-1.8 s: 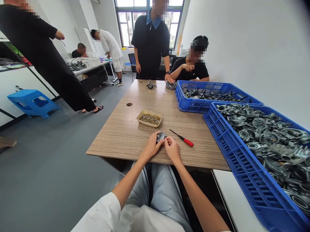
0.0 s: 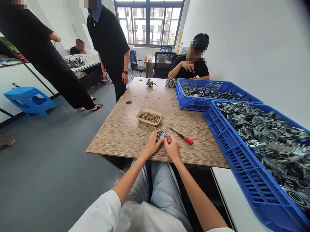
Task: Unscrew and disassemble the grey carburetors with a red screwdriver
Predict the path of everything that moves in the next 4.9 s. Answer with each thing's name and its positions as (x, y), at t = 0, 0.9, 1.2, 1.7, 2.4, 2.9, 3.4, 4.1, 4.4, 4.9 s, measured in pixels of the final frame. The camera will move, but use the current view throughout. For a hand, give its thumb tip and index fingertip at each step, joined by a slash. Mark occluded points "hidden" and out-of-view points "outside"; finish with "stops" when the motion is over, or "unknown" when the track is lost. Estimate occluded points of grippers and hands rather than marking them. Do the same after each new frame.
right hand: (164, 137)/(164, 139) (164, 137)/(164, 139) (164, 137)/(164, 138) (164, 138)/(164, 137) (164, 138)/(164, 137) (165, 137)/(163, 140) (164, 136)/(164, 141) (166, 117)/(166, 122) (155, 109)/(156, 112) (148, 112)/(145, 113)

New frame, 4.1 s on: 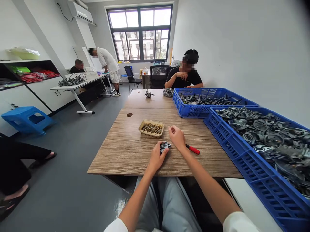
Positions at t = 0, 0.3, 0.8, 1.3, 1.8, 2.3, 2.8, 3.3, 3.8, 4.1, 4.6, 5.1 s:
grey carburetor: (165, 147) (164, 147) (165, 147) (166, 147) (165, 147) (166, 147) (164, 148) (158, 144) (160, 145) stops
left hand: (167, 148)/(166, 144) (167, 148)/(165, 143) (168, 149)/(166, 143) (168, 149)/(166, 144) (168, 150)/(166, 144) (168, 149)/(166, 144) (167, 148)/(165, 143) (156, 141)/(158, 142) (160, 143)/(160, 143) (162, 144)/(161, 145) (162, 145)/(162, 145) (164, 146)/(163, 145)
right hand: (169, 128)/(169, 133) (157, 120)/(157, 123) (149, 124)/(146, 125) (148, 125)/(145, 126) (147, 127)/(146, 128) (148, 125)/(147, 127) (150, 119)/(150, 121) (175, 136)/(177, 136) (169, 147)/(166, 148) (167, 147)/(164, 147) (166, 148)/(164, 149) (169, 149)/(167, 150)

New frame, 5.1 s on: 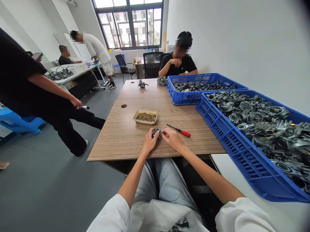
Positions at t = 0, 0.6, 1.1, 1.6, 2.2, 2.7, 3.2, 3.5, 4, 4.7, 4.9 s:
red-handled screwdriver: (181, 131) (181, 131) (181, 131) (180, 135) (179, 144) stops
left hand: (158, 132)/(158, 131) (158, 132)/(157, 130) (162, 136)/(160, 130) (161, 138)/(158, 126) (159, 136)/(155, 128) stops
right hand: (163, 134)/(161, 135) (168, 134)/(167, 135) (180, 131)/(181, 127) (182, 135)/(183, 137) (182, 140)/(181, 148) stops

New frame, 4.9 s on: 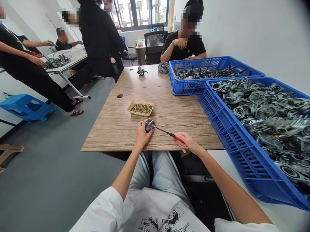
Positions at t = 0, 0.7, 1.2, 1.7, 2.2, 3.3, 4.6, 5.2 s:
right hand: (174, 134)/(174, 141) (174, 134)/(173, 141) (174, 134)/(173, 141) (174, 134)/(173, 139) (172, 136)/(176, 135) (173, 136)/(177, 134) (176, 132)/(178, 136) (176, 132)/(179, 136)

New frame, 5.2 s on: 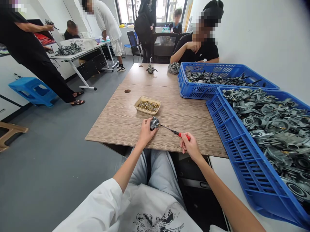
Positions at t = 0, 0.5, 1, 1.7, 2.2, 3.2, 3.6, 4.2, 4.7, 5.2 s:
red-handled screwdriver: (178, 133) (178, 135) (177, 135) (177, 135) (177, 134) (184, 132) (183, 132) (181, 134) (177, 135) (177, 135)
right hand: (182, 134)/(183, 138) (181, 135)/(182, 139) (178, 138)/(180, 137) (179, 136)/(180, 139) (179, 136)/(180, 137) (189, 132)/(187, 137) (188, 131)/(186, 137) (185, 132)/(181, 139) (179, 136)/(179, 137) (179, 136)/(179, 136)

